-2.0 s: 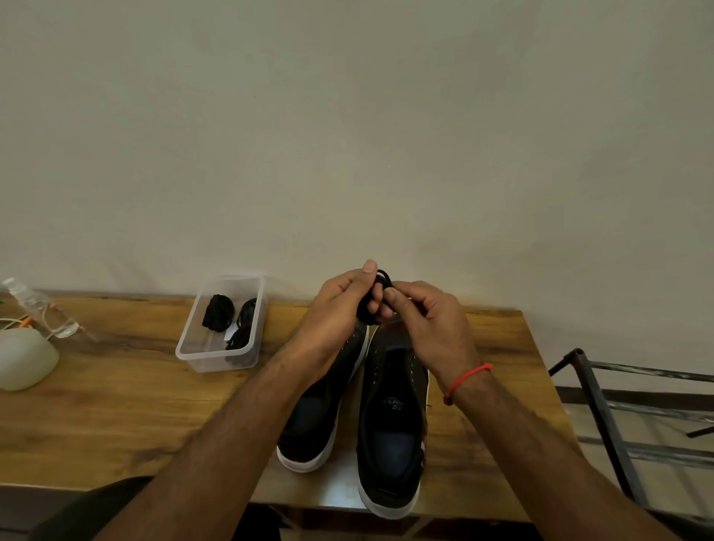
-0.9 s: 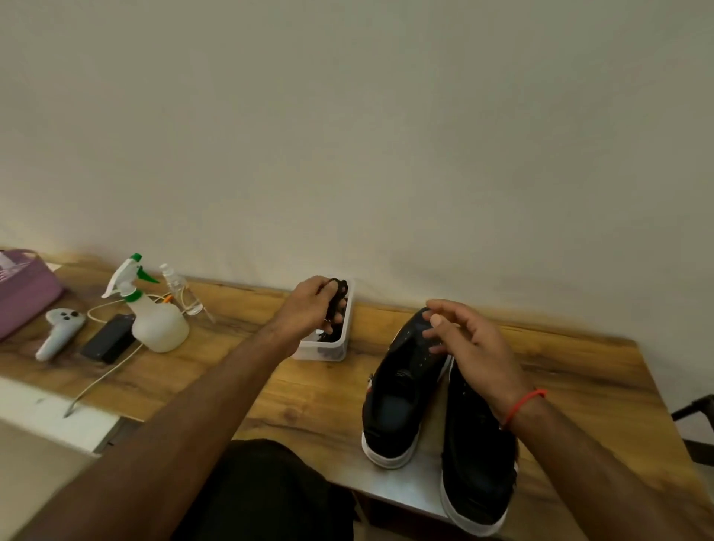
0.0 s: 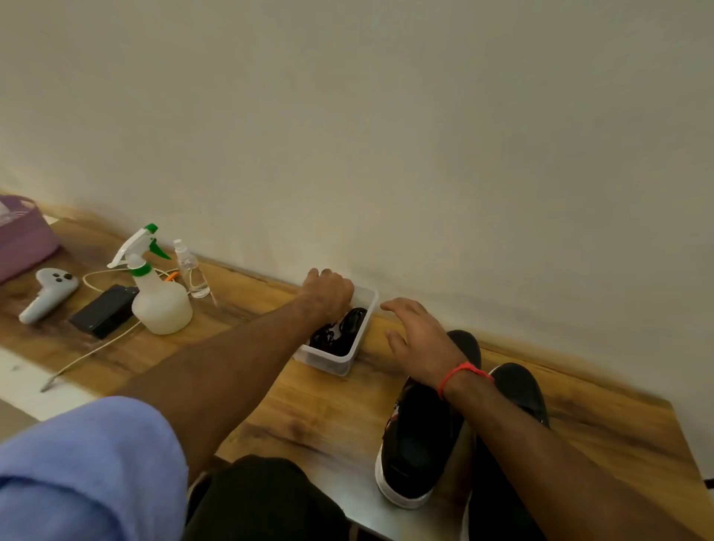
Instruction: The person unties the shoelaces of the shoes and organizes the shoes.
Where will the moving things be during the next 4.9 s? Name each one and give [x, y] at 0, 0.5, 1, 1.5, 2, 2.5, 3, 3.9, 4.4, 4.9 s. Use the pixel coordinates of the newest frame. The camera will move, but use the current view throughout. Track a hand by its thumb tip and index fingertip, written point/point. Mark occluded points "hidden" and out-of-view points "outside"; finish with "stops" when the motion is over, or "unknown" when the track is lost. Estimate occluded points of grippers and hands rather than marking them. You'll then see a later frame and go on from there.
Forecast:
flat black shoelace: [351, 327] [355, 325] [366, 290] [500, 321] [501, 340] [508, 348] [499, 375] [467, 364] [472, 371] [501, 392]
black sneaker with white sole: [423, 424] [423, 424] [423, 424] [423, 424] [423, 424] [423, 424] [423, 424] [450, 435] [477, 441] [515, 477]
black sneaker with white sole: [508, 457] [508, 457] [508, 457] [508, 457] [508, 457] [508, 457] [508, 457] [508, 457] [561, 491] [614, 490]
left hand: [345, 299]/[339, 295] [354, 312]/[340, 302] [371, 269]/[361, 272] [486, 295]/[491, 298] [468, 294]/[469, 314] [477, 306]/[473, 309] [476, 303]/[483, 306] [477, 387]/[442, 397] [550, 467]/[479, 375] [566, 498]/[501, 444]
right hand: [392, 331]/[382, 303] [381, 318]/[377, 294] [394, 301]/[397, 270] [519, 310]/[506, 301] [549, 340]/[533, 340] [563, 335]/[543, 330] [612, 319]/[592, 307] [504, 377]/[494, 341] [524, 362]/[518, 328] [560, 347]/[551, 319]

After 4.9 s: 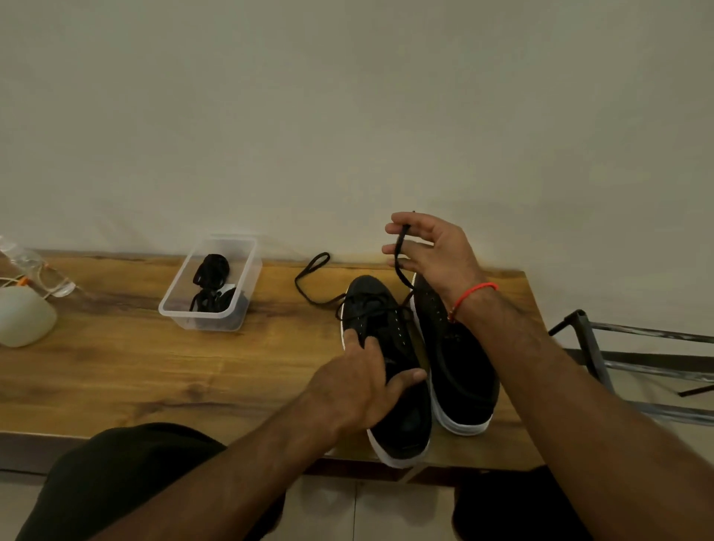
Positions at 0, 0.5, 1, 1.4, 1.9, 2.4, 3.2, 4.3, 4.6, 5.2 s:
flat black shoelace: [359, 300] [366, 298] [309, 307] [312, 294] [303, 294] [300, 295] [300, 295] [361, 310] stops
black sneaker with white sole: [386, 368] [378, 379] [378, 379] [382, 379] [374, 386] [373, 386] [373, 385] [375, 378] [382, 374] [376, 380]
left hand: [419, 370]/[375, 345] [367, 253]/[343, 240] [222, 208]/[237, 203] [358, 302]/[371, 298] [373, 302]/[370, 307] [372, 315]/[367, 318] [375, 315]/[370, 318] [363, 318]/[355, 301] [377, 326]/[353, 294] [354, 329]/[340, 285]
right hand: [404, 247]/[394, 223] [366, 243]/[357, 239] [374, 290]/[378, 292] [390, 320]/[402, 327] [397, 324]/[386, 329] [396, 326]/[383, 328] [389, 317]/[381, 321] [433, 261]/[432, 263] [426, 250]/[421, 251] [416, 307]/[417, 311]

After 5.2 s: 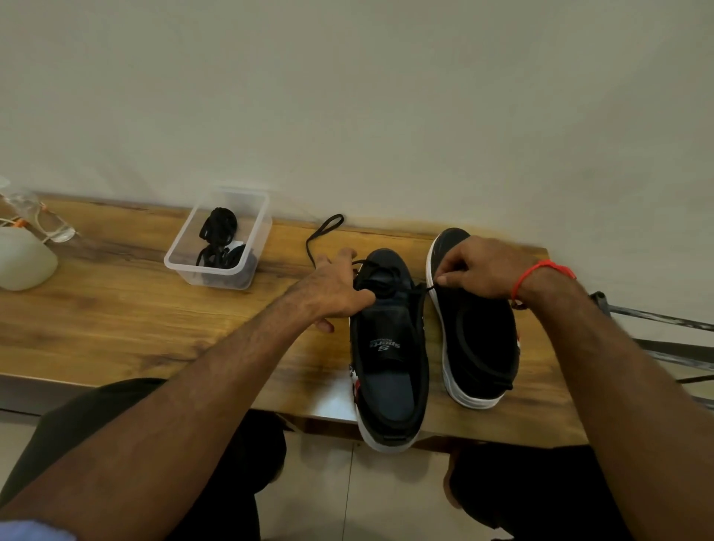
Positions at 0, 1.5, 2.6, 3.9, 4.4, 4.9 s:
flat black shoelace: [379, 279] [405, 266] [362, 260] [389, 257] [393, 261] [399, 263]
black sneaker with white sole: [388, 348] [376, 331] [370, 329] [375, 325] stops
left hand: [369, 295]/[355, 249] [362, 273]/[359, 265] [332, 264]/[329, 251] [362, 218]/[362, 201] [367, 231]/[371, 231] [366, 232]/[367, 234]
right hand: [437, 277]/[437, 281] [491, 142]/[488, 154] [404, 261]/[409, 269] [362, 223]/[358, 216] [367, 242]/[362, 207] [383, 223]/[374, 218]

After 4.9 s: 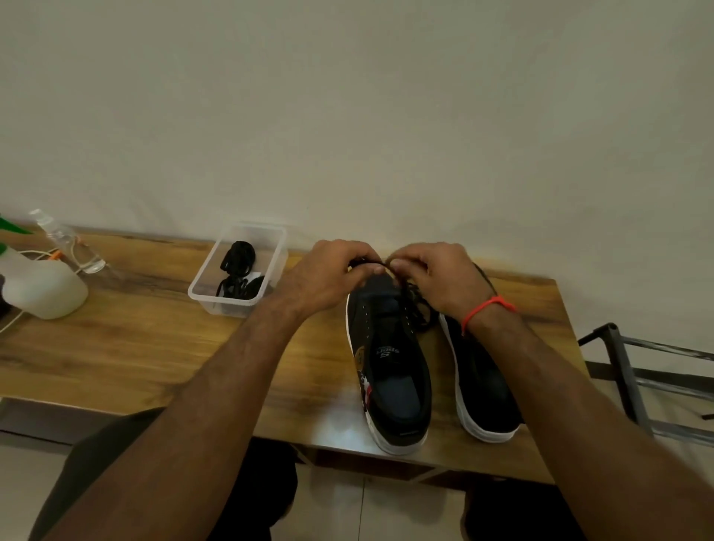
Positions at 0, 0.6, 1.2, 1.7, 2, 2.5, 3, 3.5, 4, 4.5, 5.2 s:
flat black shoelace: [411, 296] [411, 288] [417, 301] [398, 313] [427, 347] [428, 353] [431, 352] [391, 295] [348, 284] [354, 298] [364, 299]
black sneaker with white sole: [388, 357] [388, 357] [388, 357] [391, 360] [386, 363] [386, 364] [391, 366] [375, 348] [371, 346] [378, 354] [390, 355]
left hand: [379, 266]/[380, 268] [364, 249]/[368, 251] [382, 263]/[381, 266] [382, 299]/[358, 305] [348, 306]/[360, 315] [350, 306]/[362, 314] [356, 299]/[362, 312] [325, 272]/[339, 277] [318, 234]/[323, 238] [343, 275]/[338, 278] [356, 274]/[337, 292]
right hand: [395, 259]/[387, 254] [420, 239]/[415, 243] [391, 259]/[387, 260] [373, 286]/[371, 283] [375, 298]/[367, 293] [368, 304]/[368, 302] [369, 307]/[372, 307] [386, 282]/[386, 270] [364, 315]/[378, 263] [365, 324]/[377, 277] [378, 328]/[394, 278]

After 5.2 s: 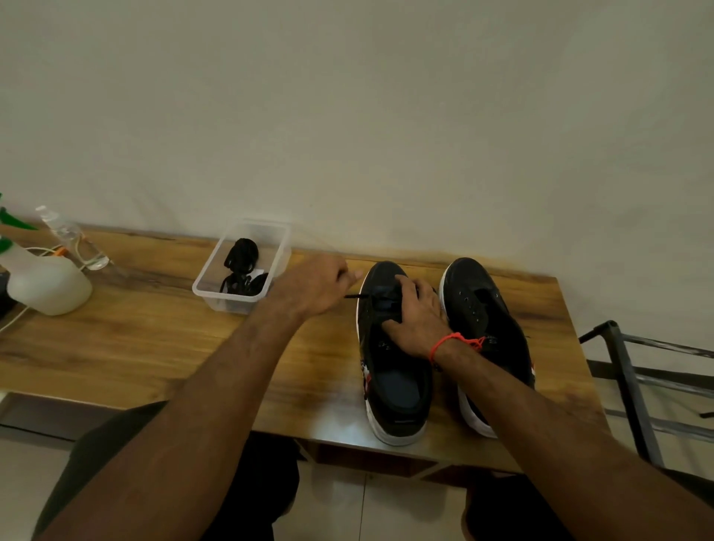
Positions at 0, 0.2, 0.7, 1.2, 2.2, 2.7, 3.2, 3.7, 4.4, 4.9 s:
flat black shoelace: [368, 296] [366, 290] [356, 283] [358, 293] [373, 295] [368, 292] [371, 292] [387, 291] [389, 294] [392, 293]
left hand: [360, 271]/[341, 289] [345, 252]/[346, 271] [300, 200]/[304, 217] [339, 283]/[329, 260] [366, 290]/[367, 289] [349, 287]/[341, 291] [351, 291]/[345, 294] [350, 278]/[344, 282] [357, 273]/[350, 290] [347, 242]/[358, 256]
right hand: [382, 325]/[398, 275] [383, 325]/[401, 275] [428, 276]/[411, 253] [392, 289]/[393, 274] [382, 303]/[383, 299] [384, 288]/[380, 290] [401, 280]/[399, 287] [421, 278]/[417, 262] [438, 256]/[435, 273] [440, 237]/[439, 259]

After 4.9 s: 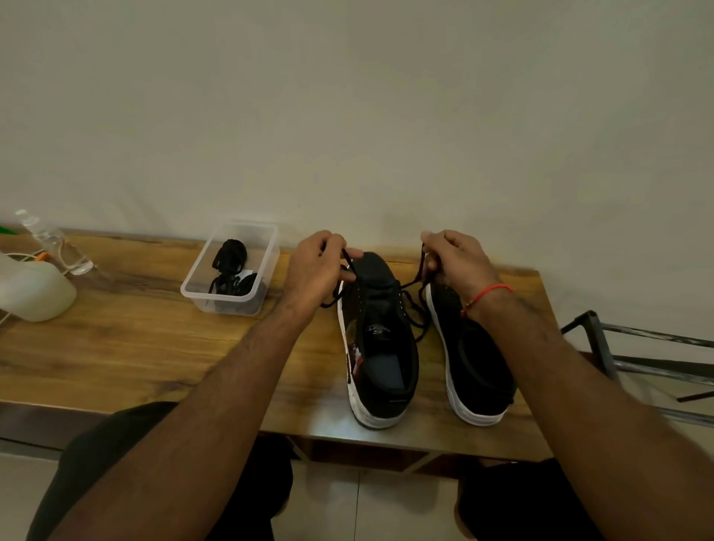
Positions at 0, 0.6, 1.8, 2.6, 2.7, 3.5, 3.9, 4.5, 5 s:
flat black shoelace: [380, 289] [376, 285] [374, 294] [370, 295] [370, 296] [370, 293] [371, 292] [384, 257] [396, 192]
black sneaker with white sole: [377, 338] [371, 339] [375, 342] [373, 346] [373, 347] [373, 352] stops
left hand: [335, 239]/[346, 253] [348, 233]/[347, 251] [365, 293]/[369, 288] [359, 293]/[360, 287] [362, 290]/[360, 288] [293, 173]/[304, 175] [321, 154]/[332, 130] [323, 4]/outside outside
right hand: [425, 233]/[424, 255] [430, 188]/[423, 209] [385, 295]/[386, 291] [385, 291]/[380, 290] [382, 288]/[381, 292] [435, 199]/[429, 198] [462, 144]/[432, 125] outside outside

